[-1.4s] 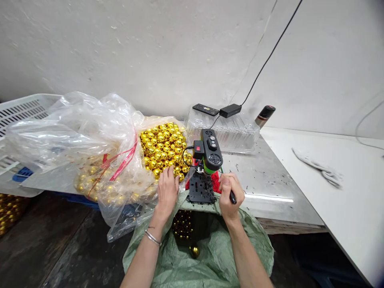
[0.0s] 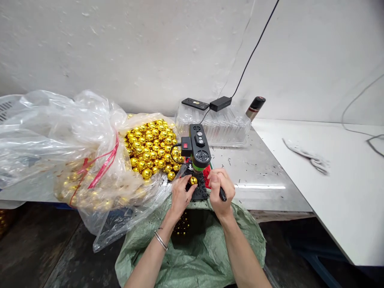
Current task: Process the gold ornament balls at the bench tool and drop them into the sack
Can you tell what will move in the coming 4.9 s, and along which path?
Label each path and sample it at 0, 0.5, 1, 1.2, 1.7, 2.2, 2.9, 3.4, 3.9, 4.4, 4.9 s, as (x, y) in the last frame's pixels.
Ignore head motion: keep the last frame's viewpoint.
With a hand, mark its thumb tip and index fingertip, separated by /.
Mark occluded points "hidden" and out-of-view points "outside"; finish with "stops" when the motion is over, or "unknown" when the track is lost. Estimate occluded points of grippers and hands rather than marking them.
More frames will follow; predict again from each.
gold ornament ball: (193, 181) (195, 181) (194, 183) (197, 204) hidden hidden hidden hidden hidden hidden hidden
gold ornament ball: hidden hidden hidden (171, 176) (173, 173) (190, 181) (193, 180) (194, 179) (192, 181) (185, 237) hidden
black drill press lever: (221, 191) (214, 198) (222, 190) (222, 190) (219, 192) (220, 192) (220, 192) (213, 197) (222, 192) stops
left hand: (194, 184)/(193, 176) (196, 184)/(194, 177) (195, 186)/(193, 179) (197, 201)/(193, 187) (176, 176)/(174, 169) (193, 183)/(191, 177) (195, 184)/(192, 178) (196, 184)/(193, 177) (195, 185)/(193, 177) (171, 173)/(174, 165) (179, 172)/(179, 168)
right hand: (214, 176)/(210, 188) (210, 189)/(204, 194) (216, 178)/(209, 189) (216, 175)/(210, 188) (213, 178)/(209, 190) (214, 177)/(209, 189) (214, 178)/(208, 189) (211, 189)/(204, 194) (216, 178)/(211, 189) (214, 175)/(209, 188) (215, 175)/(210, 187)

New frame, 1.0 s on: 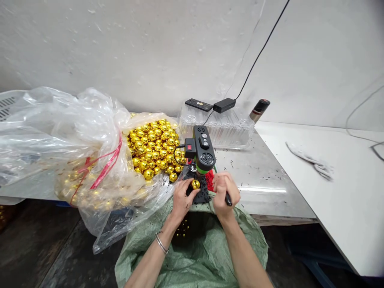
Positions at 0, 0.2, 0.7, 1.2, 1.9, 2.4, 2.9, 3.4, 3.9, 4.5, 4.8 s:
gold ornament ball: (196, 185) (199, 206) hidden hidden hidden hidden hidden hidden hidden hidden hidden
gold ornament ball: hidden (173, 177) (175, 174) (193, 183) (196, 181) (196, 181) (195, 183) (188, 242) hidden hidden hidden
gold ornament ball: hidden hidden hidden hidden hidden hidden hidden hidden (181, 174) (196, 182) (197, 183)
black drill press lever: (226, 194) (227, 194) (224, 196) (225, 196) (224, 196) (217, 200) (226, 196) (226, 194) (226, 193) (227, 194) (217, 200)
left hand: (197, 188)/(195, 181) (199, 204)/(195, 189) (178, 177)/(176, 169) (195, 185)/(193, 179) (197, 185)/(194, 179) (198, 185)/(195, 178) (197, 186)/(195, 179) (172, 174)/(176, 166) (182, 173)/(181, 169) (197, 185)/(195, 178) (197, 185)/(196, 178)
right hand: (220, 181)/(213, 192) (220, 178)/(215, 191) (218, 181)/(213, 193) (219, 181)/(213, 193) (218, 181)/(212, 193) (214, 193)/(207, 196) (221, 181)/(214, 192) (219, 178)/(213, 192) (220, 178)/(214, 191) (219, 178)/(215, 191) (214, 190)/(208, 196)

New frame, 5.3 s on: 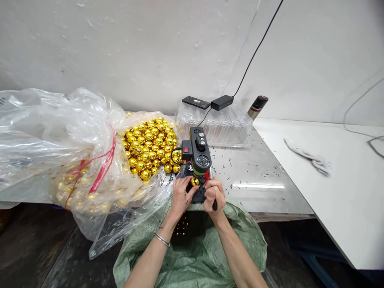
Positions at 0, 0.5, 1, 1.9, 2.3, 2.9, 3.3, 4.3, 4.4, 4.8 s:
gold ornament ball: (195, 182) (197, 216) hidden hidden hidden hidden hidden hidden hidden hidden
gold ornament ball: hidden hidden hidden (193, 180) (192, 179) (195, 183) (195, 181) (195, 180) (194, 182) (195, 214)
black drill press lever: (214, 201) (223, 193) (222, 195) (226, 194) (224, 194) (223, 194) (218, 199) (213, 201) (215, 201) (224, 191)
left hand: (196, 184)/(194, 177) (182, 185)/(179, 174) (171, 174)/(171, 166) (194, 182)/(193, 176) (194, 180)/(192, 174) (196, 185)/(195, 176) (196, 185)/(194, 177) (195, 184)/(194, 177) (196, 183)/(194, 176) (191, 196)/(184, 180)
right hand: (211, 192)/(205, 197) (217, 178)/(212, 192) (216, 180)/(211, 194) (218, 178)/(212, 191) (218, 178)/(212, 191) (218, 180)/(210, 191) (213, 187)/(207, 196) (210, 193)/(203, 197) (213, 188)/(206, 196) (219, 174)/(213, 190)

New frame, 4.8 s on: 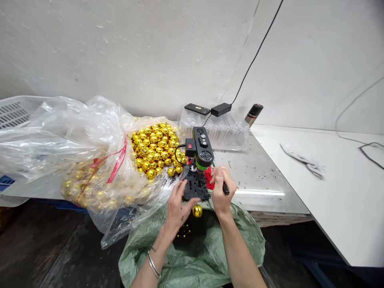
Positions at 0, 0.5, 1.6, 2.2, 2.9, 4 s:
gold ornament ball: hidden (174, 168) (195, 178) (197, 176) (197, 176) (190, 239)
black drill press lever: (224, 185) (222, 187) (222, 189) (222, 191) (216, 196) (223, 188)
left hand: (193, 194)/(187, 178) (177, 171)/(176, 164) (196, 182)/(194, 176) (198, 183)/(198, 177) (199, 185)/(196, 178) (181, 170)/(179, 166)
right hand: (219, 170)/(214, 184) (217, 174)/(212, 186) (216, 176)/(210, 186) (216, 177)/(210, 187) (214, 188)/(206, 192) (218, 175)/(212, 187)

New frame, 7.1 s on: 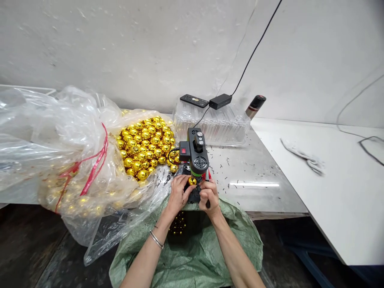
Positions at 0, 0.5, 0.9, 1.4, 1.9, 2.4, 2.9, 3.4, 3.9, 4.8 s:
gold ornament ball: (193, 181) (189, 201) (176, 249) hidden hidden hidden hidden hidden hidden hidden
gold ornament ball: (174, 169) (174, 169) (174, 166) (178, 178) (190, 181) (191, 181) (189, 179) (193, 181) stops
black drill press lever: (208, 200) (223, 193) (224, 191) (223, 195) (222, 196) (221, 198) (220, 199) (221, 199) (214, 201) (224, 196)
left hand: (193, 184)/(193, 177) (192, 198)/(190, 184) (175, 170)/(176, 166) (178, 175)/(180, 172) (193, 182)/(189, 175) (193, 183)/(191, 176) (187, 182)/(187, 174) (193, 183)/(191, 176) stops
right hand: (206, 193)/(201, 197) (216, 175)/(211, 190) (214, 183)/(212, 179) (216, 182)/(210, 193) (216, 184)/(209, 195) (215, 186)/(208, 198) (215, 187)/(208, 198) (214, 187)/(207, 197) (210, 194)/(204, 200) (217, 183)/(209, 193)

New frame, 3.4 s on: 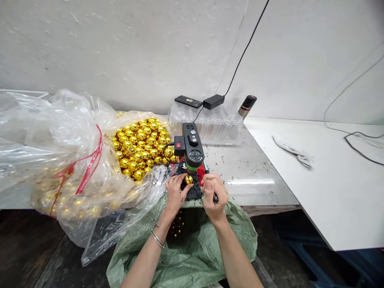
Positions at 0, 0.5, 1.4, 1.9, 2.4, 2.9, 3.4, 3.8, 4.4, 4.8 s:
gold ornament ball: (189, 179) (188, 178) (187, 179) (186, 240) hidden hidden hidden hidden hidden hidden
gold ornament ball: hidden hidden hidden hidden (167, 166) (184, 180) (189, 179) (189, 179) (189, 178) (184, 219)
left hand: (190, 182)/(187, 175) (190, 182)/(188, 175) (190, 182)/(188, 175) (169, 170)/(172, 162) (167, 166)/(167, 160) (186, 181)/(185, 174) (190, 181)/(188, 174) (190, 182)/(188, 175) (190, 182)/(188, 174) (175, 181)/(172, 173)
right hand: (208, 182)/(202, 193) (205, 190)/(200, 196) (210, 179)/(204, 188) (210, 178)/(204, 191) (209, 180)/(202, 192) (208, 181)/(202, 192) (207, 185)/(201, 194) (206, 192)/(199, 196) (209, 180)/(202, 189) (210, 176)/(203, 185)

